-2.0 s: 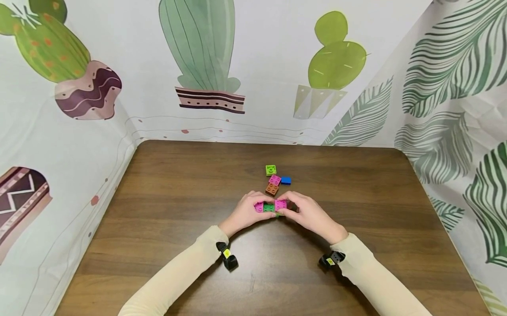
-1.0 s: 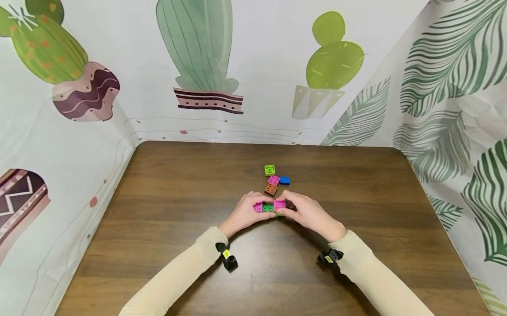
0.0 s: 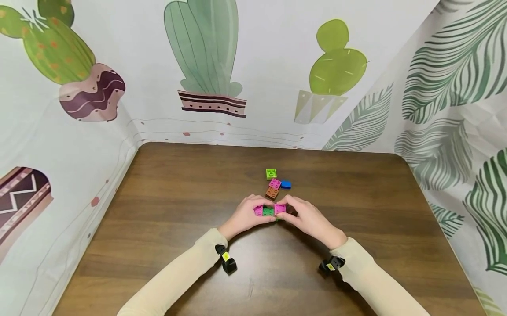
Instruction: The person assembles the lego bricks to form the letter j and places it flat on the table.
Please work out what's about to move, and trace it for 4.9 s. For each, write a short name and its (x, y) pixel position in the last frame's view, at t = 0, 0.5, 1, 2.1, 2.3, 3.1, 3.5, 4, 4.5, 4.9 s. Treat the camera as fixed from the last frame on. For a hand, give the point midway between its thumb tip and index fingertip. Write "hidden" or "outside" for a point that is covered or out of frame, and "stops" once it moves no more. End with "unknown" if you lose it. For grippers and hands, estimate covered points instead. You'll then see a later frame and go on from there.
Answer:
pink and green lego assembly: (269, 211) (269, 211) (269, 211) (270, 211) (269, 212) (259, 212) stops
orange lego brick: (272, 193) (272, 193) (272, 193) (276, 195) (280, 196) (284, 198) stops
left hand: (276, 214) (276, 214) (276, 214) (276, 214) (276, 214) (265, 214) stops
right hand: (278, 213) (279, 209) (285, 197) (279, 197) (280, 198) (283, 199) (285, 199) (287, 201) stops

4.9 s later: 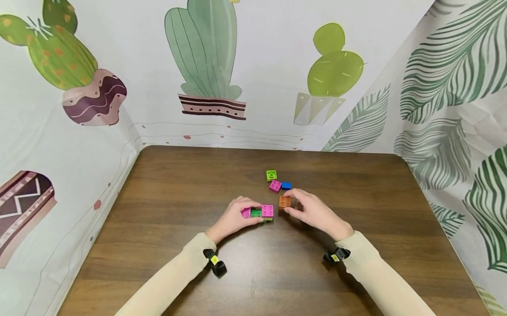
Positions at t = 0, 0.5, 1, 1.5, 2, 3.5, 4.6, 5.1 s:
orange lego brick: (284, 202) (280, 203) (274, 204) (268, 205) stops
right hand: (285, 205) (280, 206) (274, 208) (269, 209) (269, 210) (269, 212) (270, 209) (280, 196)

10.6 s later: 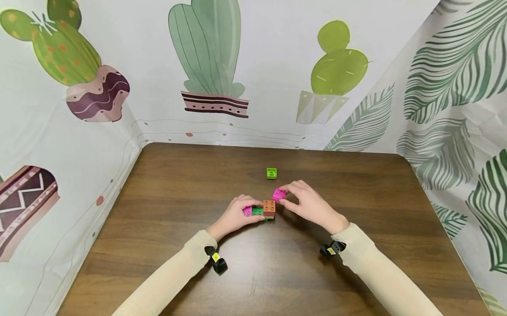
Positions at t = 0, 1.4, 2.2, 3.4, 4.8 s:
pink lego brick: (280, 195) (272, 199) (270, 201) stops
right hand: (280, 198) (273, 202) (270, 205) (269, 206) (276, 197)

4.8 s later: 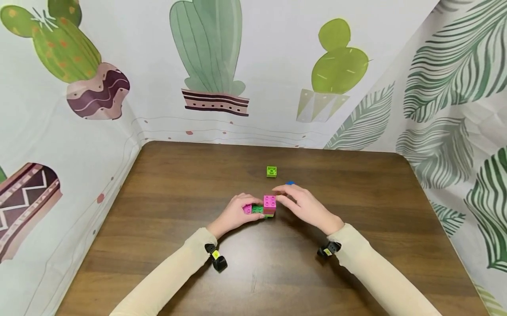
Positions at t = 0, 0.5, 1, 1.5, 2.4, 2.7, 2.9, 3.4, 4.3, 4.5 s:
lime green lego brick: (272, 171) (272, 171) (272, 171) (272, 172) (274, 174) (277, 174) (278, 175) (281, 178) (283, 180) (283, 182)
right hand: (276, 196) (282, 178) (278, 173) (272, 172) (272, 174) (275, 174) (276, 174) (278, 176) (279, 182) (281, 184)

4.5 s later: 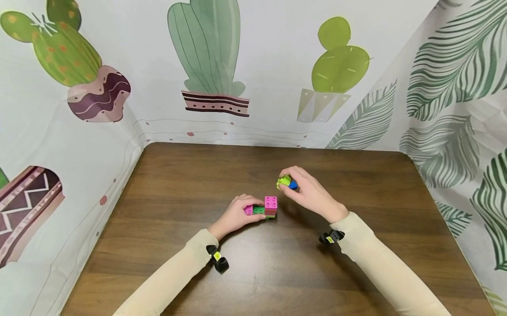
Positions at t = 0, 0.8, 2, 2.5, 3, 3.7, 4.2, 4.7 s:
lime green lego brick: (284, 183) (277, 190) (272, 197) (271, 197) (271, 198) (271, 199) (271, 199) (274, 201)
right hand: (281, 185) (275, 193) (271, 200) (272, 198) (272, 200) (271, 203) (271, 202) (276, 204)

